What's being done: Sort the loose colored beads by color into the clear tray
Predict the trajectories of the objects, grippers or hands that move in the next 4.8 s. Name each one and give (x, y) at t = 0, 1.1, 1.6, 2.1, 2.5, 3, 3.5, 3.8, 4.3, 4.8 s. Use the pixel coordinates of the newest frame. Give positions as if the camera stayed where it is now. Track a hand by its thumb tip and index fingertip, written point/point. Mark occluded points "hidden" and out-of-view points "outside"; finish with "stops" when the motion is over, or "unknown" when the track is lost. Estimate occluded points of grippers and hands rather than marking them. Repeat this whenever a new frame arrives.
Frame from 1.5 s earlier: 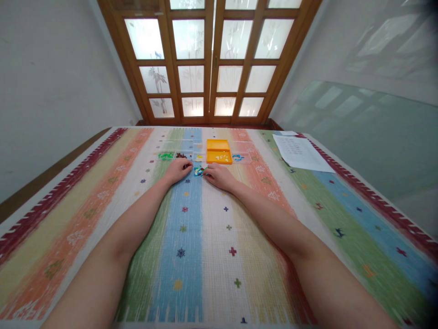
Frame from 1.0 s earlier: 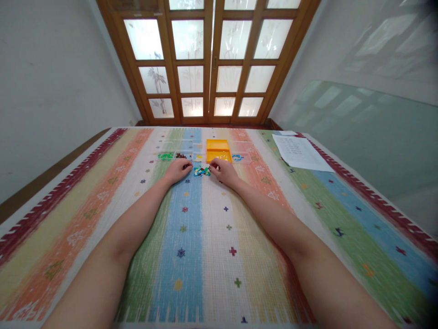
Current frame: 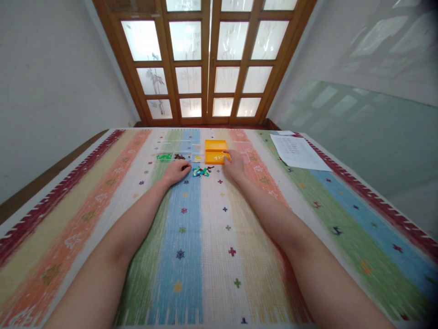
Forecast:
small dark red bead: hidden hidden hidden hidden (199, 172) (199, 172) (196, 166) (183, 156) (176, 154) hidden
left hand: (190, 168)/(191, 170) (194, 169)/(195, 171) (199, 173)/(203, 172) (196, 175)/(198, 176) (199, 176)/(200, 176) (199, 176)/(200, 177) (195, 168)/(197, 168) (182, 158)/(183, 158) (174, 156)/(174, 152) (177, 159)/(180, 156)
right hand: (226, 157)/(222, 152) (209, 172)/(203, 173) (212, 168)/(207, 168) (212, 168)/(207, 168) (212, 168)/(207, 169) (212, 168)/(207, 169) (212, 169)/(207, 169) (212, 169)/(207, 170) (212, 169)/(208, 170) (203, 175)/(198, 174)

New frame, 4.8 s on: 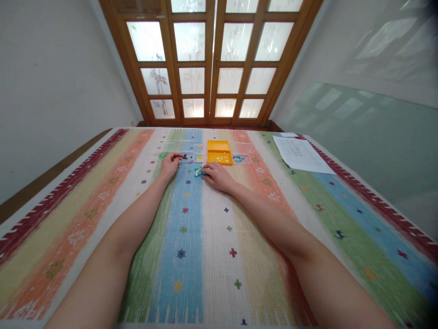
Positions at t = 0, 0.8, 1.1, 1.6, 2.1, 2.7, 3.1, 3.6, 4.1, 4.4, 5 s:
small blue bead: hidden (202, 172) (202, 172) (231, 153) (239, 154) hidden hidden hidden hidden hidden hidden
small blue bead: hidden hidden hidden hidden hidden hidden hidden (208, 174) (213, 166) (234, 154) (240, 154)
left hand: (179, 159)/(182, 156) (182, 161)/(186, 159) (182, 161)/(187, 159) (185, 163)/(190, 163) stops
right hand: (205, 176)/(200, 174) (204, 180)/(202, 180) (205, 178)/(201, 178) (232, 155)/(230, 154) (241, 154)/(240, 153) (226, 160)/(223, 161) (212, 178)/(209, 179) (212, 178)/(208, 179) (215, 168)/(214, 170) (234, 156)/(233, 156) (242, 156)/(240, 154)

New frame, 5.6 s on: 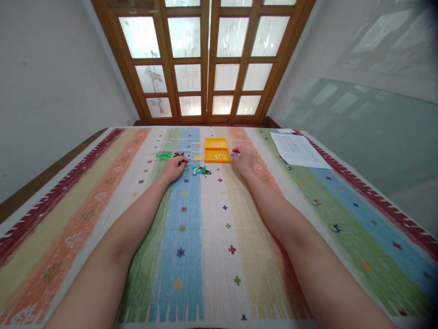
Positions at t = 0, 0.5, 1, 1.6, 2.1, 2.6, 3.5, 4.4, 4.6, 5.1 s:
small pink bead: hidden (209, 170) (209, 169) (243, 149) (245, 147) (251, 147) hidden hidden hidden hidden
left hand: (184, 163)/(189, 163) (185, 163)/(189, 163) (192, 167)/(196, 167) (205, 178)/(212, 175) (208, 181)/(215, 179) (207, 178)/(215, 178) (172, 160)/(180, 154) (176, 159)/(182, 156) (181, 159)/(186, 157) (203, 175)/(205, 175)
right hand: (235, 153)/(231, 152) (212, 171)/(209, 172) (211, 170)/(209, 171) (245, 151)/(243, 149) (247, 150)/(244, 148) (252, 149)/(249, 147) (233, 153)/(230, 152) (209, 172)/(208, 173) (209, 174)/(207, 175) (213, 169)/(210, 171)

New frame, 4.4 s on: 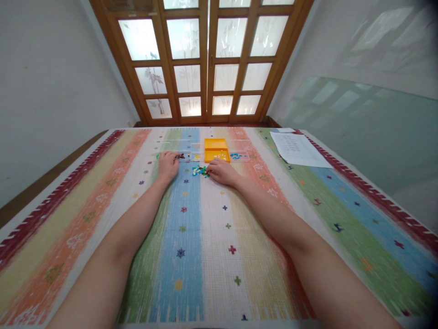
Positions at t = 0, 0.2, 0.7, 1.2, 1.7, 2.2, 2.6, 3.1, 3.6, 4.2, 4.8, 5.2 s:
small green bead: hidden hidden hidden hidden hidden (203, 172) (202, 172) (168, 151) hidden hidden hidden hidden
left hand: (176, 160)/(182, 157) (181, 160)/(186, 158) (203, 175)/(205, 176) (203, 176)/(205, 177) (203, 176)/(206, 176) (203, 176)/(205, 178) (202, 175)/(203, 176) (169, 154)/(170, 154) unknown
right hand: (209, 172)/(208, 174) (209, 174)/(207, 176) (213, 169)/(210, 171) (213, 169)/(209, 171) (212, 170)/(209, 171) (212, 170)/(209, 171) (212, 170)/(209, 171) (212, 170)/(209, 172) (211, 171)/(208, 173) (204, 175)/(203, 176) (225, 152)/(224, 152) (205, 171)/(203, 170)

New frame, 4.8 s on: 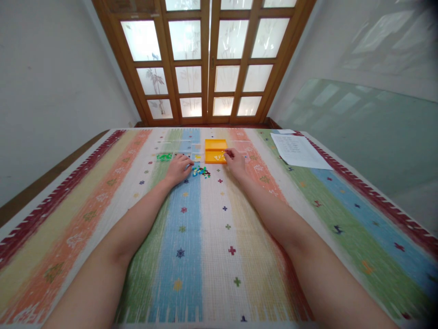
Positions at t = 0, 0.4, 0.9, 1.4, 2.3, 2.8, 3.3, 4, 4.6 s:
small blue bead: hidden hidden hidden hidden hidden hidden (203, 170) (234, 151) hidden
right hand: (225, 153)/(224, 153) (205, 171)/(203, 170) (200, 179)/(197, 177) (205, 171)/(204, 170) (218, 162)/(215, 163) (209, 178)/(205, 178) (206, 178)/(204, 179) (235, 151)/(233, 152) (209, 174)/(206, 174)

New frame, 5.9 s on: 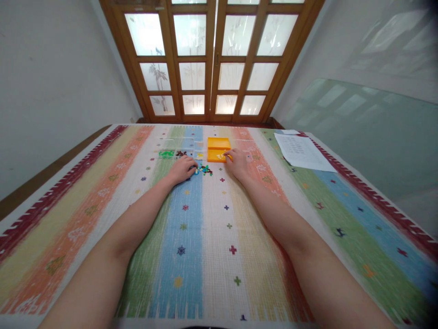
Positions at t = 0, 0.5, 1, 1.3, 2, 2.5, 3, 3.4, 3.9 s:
left hand: (196, 169)/(198, 169) (196, 169)/(198, 169) (196, 169)/(198, 169) (196, 169)/(198, 169) (196, 168)/(200, 167) (196, 167)/(203, 165) (197, 166)/(203, 165) (190, 165)/(192, 165) (187, 161)/(188, 162)
right hand: (227, 156)/(223, 156) (206, 174)/(202, 173) (205, 176)/(201, 176) (204, 177)/(201, 177) (213, 161)/(212, 162) (216, 151)/(215, 152) (218, 157)/(217, 159) (211, 166)/(209, 167) (212, 168)/(209, 169)

